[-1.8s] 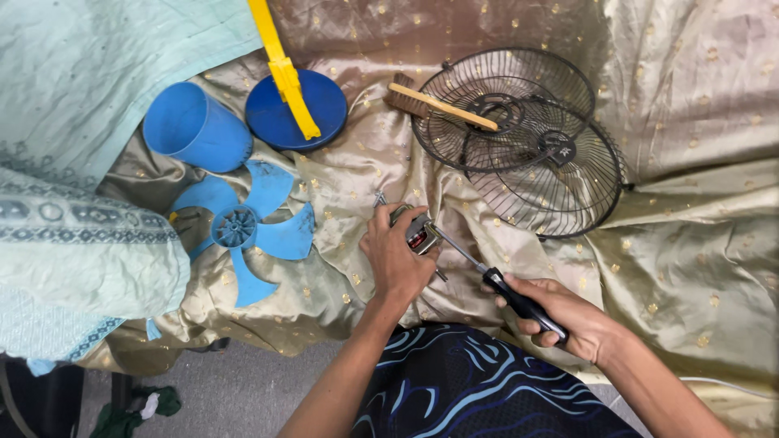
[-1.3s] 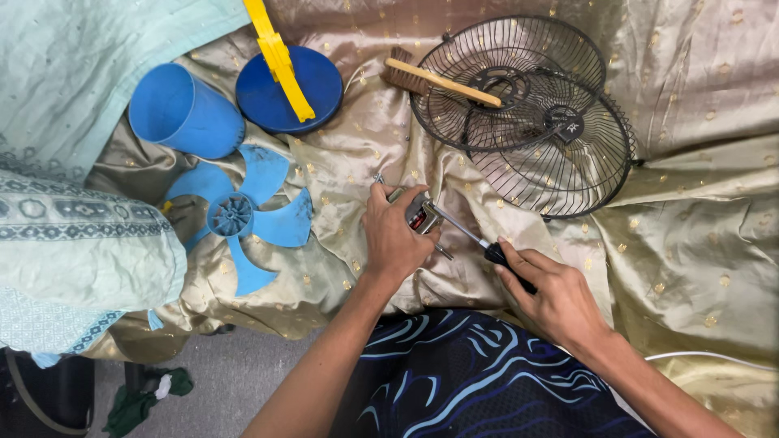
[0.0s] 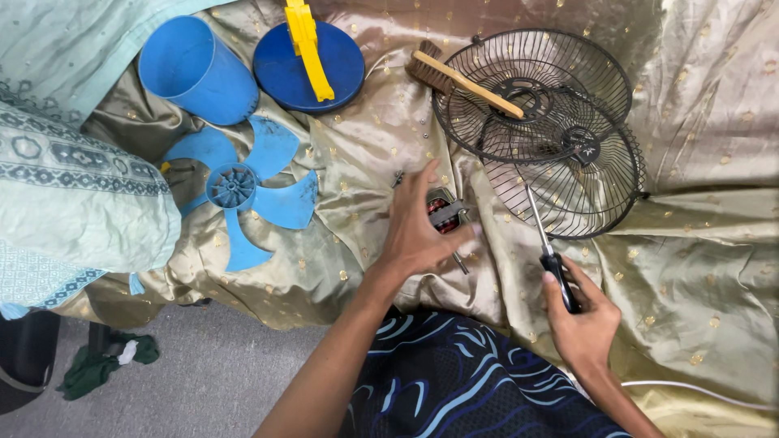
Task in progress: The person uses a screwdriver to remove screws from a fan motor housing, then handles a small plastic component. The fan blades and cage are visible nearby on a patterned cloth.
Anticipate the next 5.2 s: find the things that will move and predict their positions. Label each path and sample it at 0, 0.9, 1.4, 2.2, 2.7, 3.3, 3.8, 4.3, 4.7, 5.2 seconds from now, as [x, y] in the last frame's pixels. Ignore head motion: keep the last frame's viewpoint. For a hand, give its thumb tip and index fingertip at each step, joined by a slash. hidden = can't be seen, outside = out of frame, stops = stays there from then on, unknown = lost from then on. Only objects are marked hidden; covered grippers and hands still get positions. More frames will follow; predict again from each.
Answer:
metal fan motor: [441, 212] [439, 222] [439, 222] [437, 219] [453, 207] [461, 209] stops
black-handled screwdriver: [549, 255] [489, 210] [493, 220] [501, 238] stops
long metal screw: [398, 178] [401, 180] [428, 189] [445, 245] [477, 224] [488, 219] [487, 214] [483, 211] stops
left hand: [472, 235]/[435, 160] [396, 186]/[388, 181] [404, 199]/[417, 186] [444, 254]/[416, 196] [457, 240]/[444, 175] [465, 239]/[471, 192] stops
right hand: [549, 278]/[560, 255] [503, 211]/[501, 191] [453, 196]/[452, 176] [455, 255]/[450, 239] [481, 233]/[483, 220] [492, 227]/[496, 218] [487, 222]/[490, 211] [488, 222]/[496, 216] [486, 215]/[492, 216] [486, 213]/[491, 220]

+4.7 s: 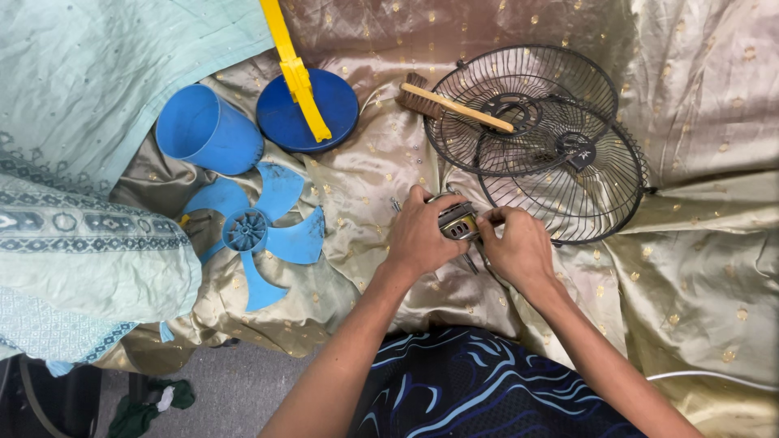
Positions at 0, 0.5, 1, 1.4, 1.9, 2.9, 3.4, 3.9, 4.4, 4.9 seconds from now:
metal fan motor: [454, 217] [454, 216] [455, 221] [456, 221] [454, 222] [441, 225] [443, 226] [453, 233] stops
left hand: [462, 246]/[462, 202] [462, 247]/[461, 199] [464, 249]/[464, 205] [464, 255]/[464, 201] [459, 251]/[457, 194] [391, 203]/[386, 196] [412, 178]/[410, 173] [466, 188]/[462, 173] [483, 193]/[481, 171] [482, 207]/[471, 170]
right hand: [480, 221]/[486, 221] [479, 218]/[487, 224] [475, 224]/[489, 221] [476, 221]/[494, 215] [472, 218]/[467, 191] [470, 216]/[469, 198] [466, 216]/[465, 193] [475, 216]/[472, 198] [487, 184]/[482, 204] [495, 182]/[490, 196]

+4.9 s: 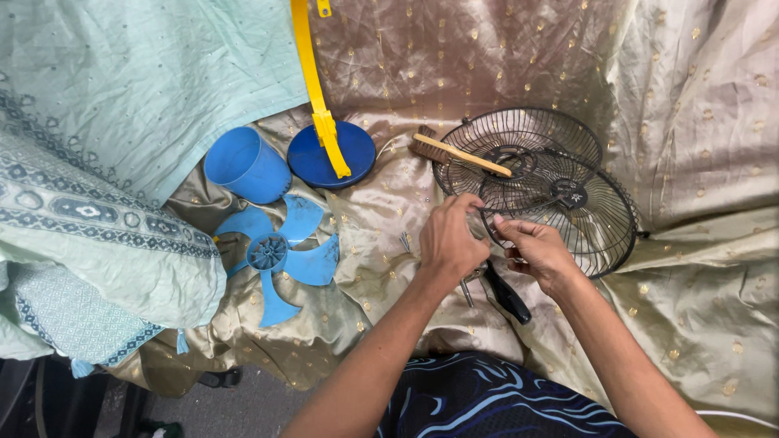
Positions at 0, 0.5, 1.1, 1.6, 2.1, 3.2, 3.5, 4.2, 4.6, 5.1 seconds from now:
left hand: [487, 242]/[477, 209] [479, 250]/[470, 235] [484, 257]/[468, 236] [487, 258]/[470, 237] [486, 257]/[468, 240] [483, 262]/[470, 245] [482, 264]/[470, 247] stops
right hand: [498, 221]/[495, 234] [501, 233]/[499, 237] [480, 236]/[478, 231] [481, 235]/[479, 228] [481, 236]/[482, 230] [477, 234]/[480, 234] [481, 239]/[481, 232] [477, 240]/[479, 233] [479, 247]/[479, 237] [477, 239]/[484, 224]

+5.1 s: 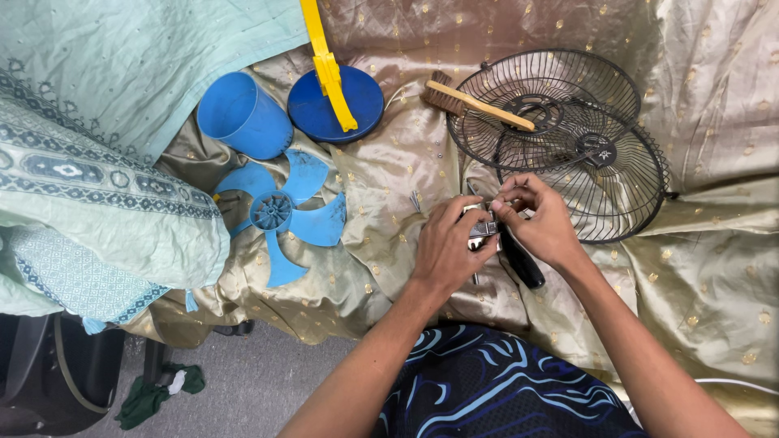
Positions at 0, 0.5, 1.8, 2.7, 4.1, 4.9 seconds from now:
left hand: [494, 239]/[485, 218] [495, 237]/[487, 211] [493, 241]/[485, 199] [491, 237]/[480, 183] [493, 243]/[476, 195] [493, 243]/[478, 196]
right hand: [493, 205]/[501, 189] [507, 208]/[516, 192] [503, 231]/[491, 216] [492, 244]/[504, 207] [487, 247]/[495, 221] [486, 251]/[496, 230]

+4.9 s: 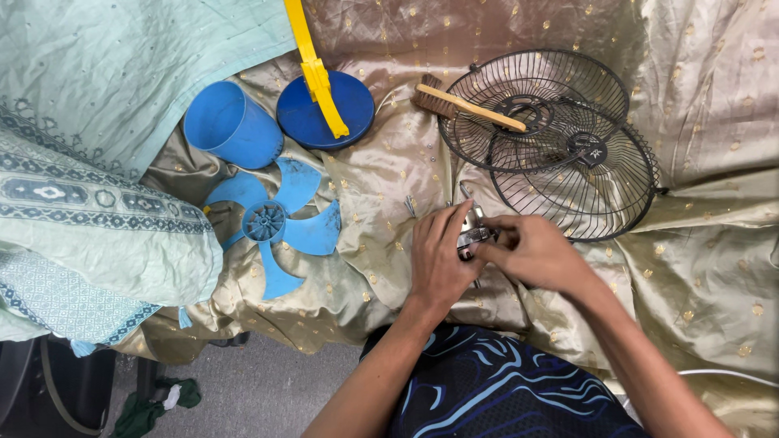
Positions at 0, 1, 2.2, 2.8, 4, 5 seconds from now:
metal fan motor: [471, 234] [465, 217] [461, 214] [461, 214] [461, 215] [450, 210]
black-handled screwdriver: [502, 238] [502, 238] [530, 260] [525, 260] [525, 260] [526, 252]
left hand: [486, 245]/[469, 199] [485, 222]/[470, 197] [479, 239]/[471, 194] [479, 238]/[469, 192] [477, 240]/[466, 192] [467, 233]/[458, 185]
right hand: [480, 253]/[488, 231] [514, 223]/[510, 216] [530, 278]/[534, 275] [524, 277]/[524, 281] [521, 277]/[525, 280] [518, 264]/[508, 266]

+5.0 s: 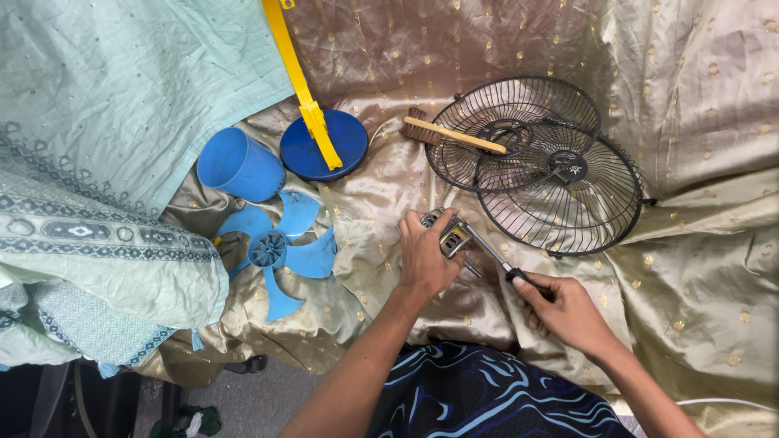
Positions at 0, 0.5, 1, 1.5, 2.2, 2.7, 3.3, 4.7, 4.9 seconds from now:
right hand: [514, 284]/[506, 287] [521, 286]/[533, 271] [523, 278]/[526, 277] [520, 280]/[512, 303] [528, 296]/[527, 271] [520, 302]/[515, 280] [530, 284]/[515, 310] [521, 272]/[505, 302] [508, 292]/[518, 280]

